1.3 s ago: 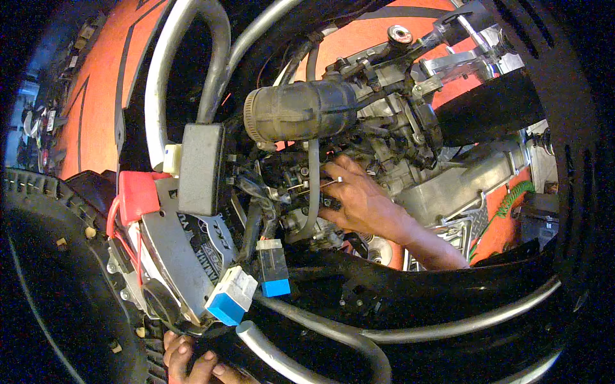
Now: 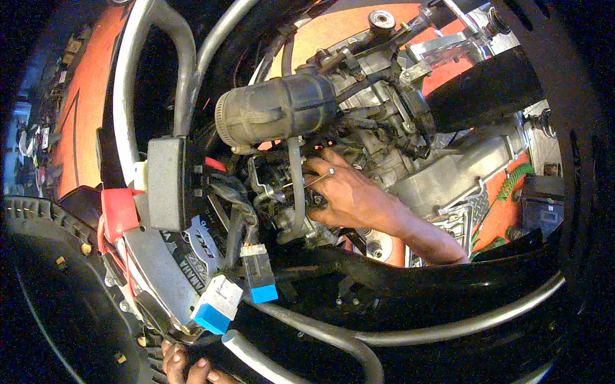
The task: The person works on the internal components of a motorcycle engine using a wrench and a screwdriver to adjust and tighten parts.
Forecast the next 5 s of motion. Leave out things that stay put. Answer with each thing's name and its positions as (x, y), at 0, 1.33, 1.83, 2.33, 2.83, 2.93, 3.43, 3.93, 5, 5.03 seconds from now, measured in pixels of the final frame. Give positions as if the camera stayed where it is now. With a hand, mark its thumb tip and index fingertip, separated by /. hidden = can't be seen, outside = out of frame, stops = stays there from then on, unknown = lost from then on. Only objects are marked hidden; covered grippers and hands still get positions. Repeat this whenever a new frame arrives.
metal throttle cable bracket with cables: (270, 190) (268, 190) (281, 187) (270, 195) (298, 222) (296, 223) (283, 225) (313, 238) (317, 232) (315, 232)
throttle body with black rubber intake hose: (276, 110) (276, 110) (276, 110) (264, 120) (271, 140) (272, 138) (262, 131) (264, 117) stops
right hand: (314, 213)/(301, 180) (305, 222)/(298, 181) (309, 218)/(305, 176) (307, 224)/(289, 188) (317, 239)/(314, 222) (312, 241)/(309, 221) (286, 233)/(271, 182) (337, 262)/(314, 224) (325, 240)/(328, 225) (328, 241)/(332, 227)

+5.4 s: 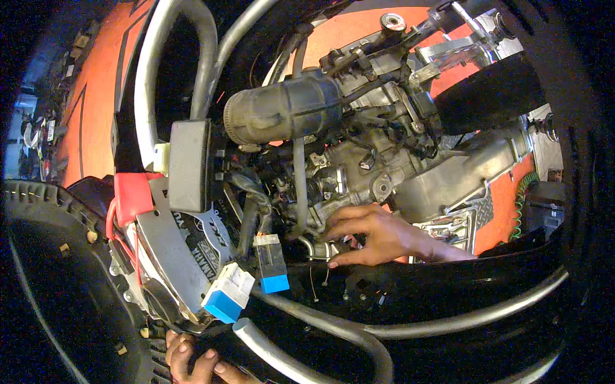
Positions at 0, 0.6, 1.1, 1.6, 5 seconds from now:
metal throttle cable bracket with cables: (322, 251) (326, 251) (312, 256) (315, 255) (335, 234)
right hand: (337, 266)/(330, 238) (346, 263)/(326, 233) (331, 276)/(320, 254) (331, 271)/(318, 236) (332, 210)/(311, 187)

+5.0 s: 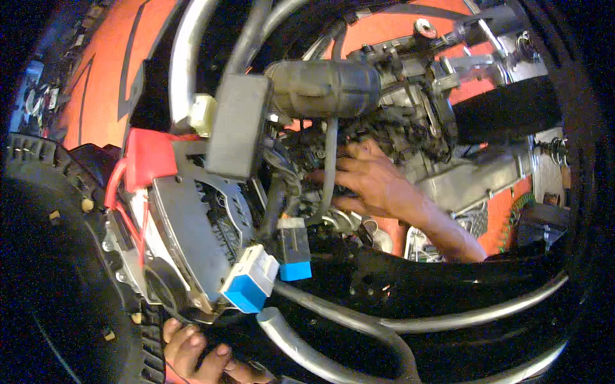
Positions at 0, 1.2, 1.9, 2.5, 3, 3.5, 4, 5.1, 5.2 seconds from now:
throttle body with black rubber intake hose: (322, 90) (322, 90) (303, 86) (290, 91) (286, 93) (288, 91) (301, 86) (287, 92) (286, 92)
right hand: (335, 201)/(317, 176) (323, 196)/(315, 154) (315, 195)/(320, 148) (311, 192)/(321, 151) (316, 192)/(325, 160) (320, 186)/(328, 157) (330, 175)/(332, 166) stops

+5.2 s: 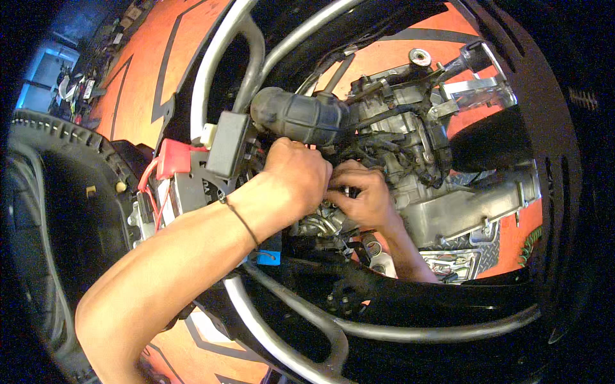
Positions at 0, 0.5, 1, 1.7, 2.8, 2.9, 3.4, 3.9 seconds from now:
throttle body with black rubber intake hose: (300, 117) (306, 116) (311, 113) (311, 114) (324, 107) (315, 110) (320, 109) (329, 103)
left hand: (311, 186)/(302, 184) (318, 184)/(310, 184) (319, 185)/(311, 187) (308, 182)/(306, 181) (314, 176)/(313, 173) (310, 179)/(309, 176) (318, 179)/(317, 177) (310, 188)/(323, 171)
right hand: (331, 195)/(332, 183) (330, 207)/(335, 182) (329, 211)/(335, 190) (331, 213)/(333, 190) (342, 210)/(336, 186) (336, 211)/(331, 187) (333, 215)/(332, 188) (330, 212)/(332, 187)

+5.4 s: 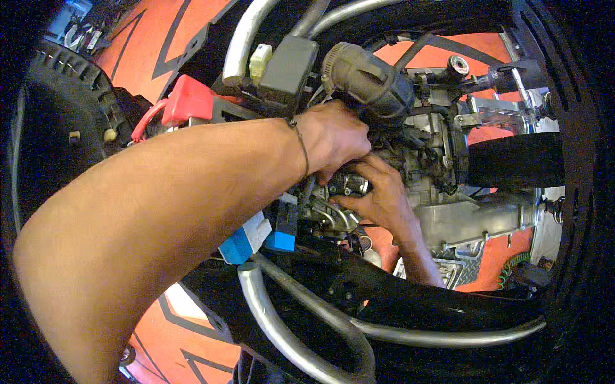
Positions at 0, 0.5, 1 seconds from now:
right hand: (340, 198)/(347, 163) (342, 202)/(345, 172) (397, 202)/(402, 193)

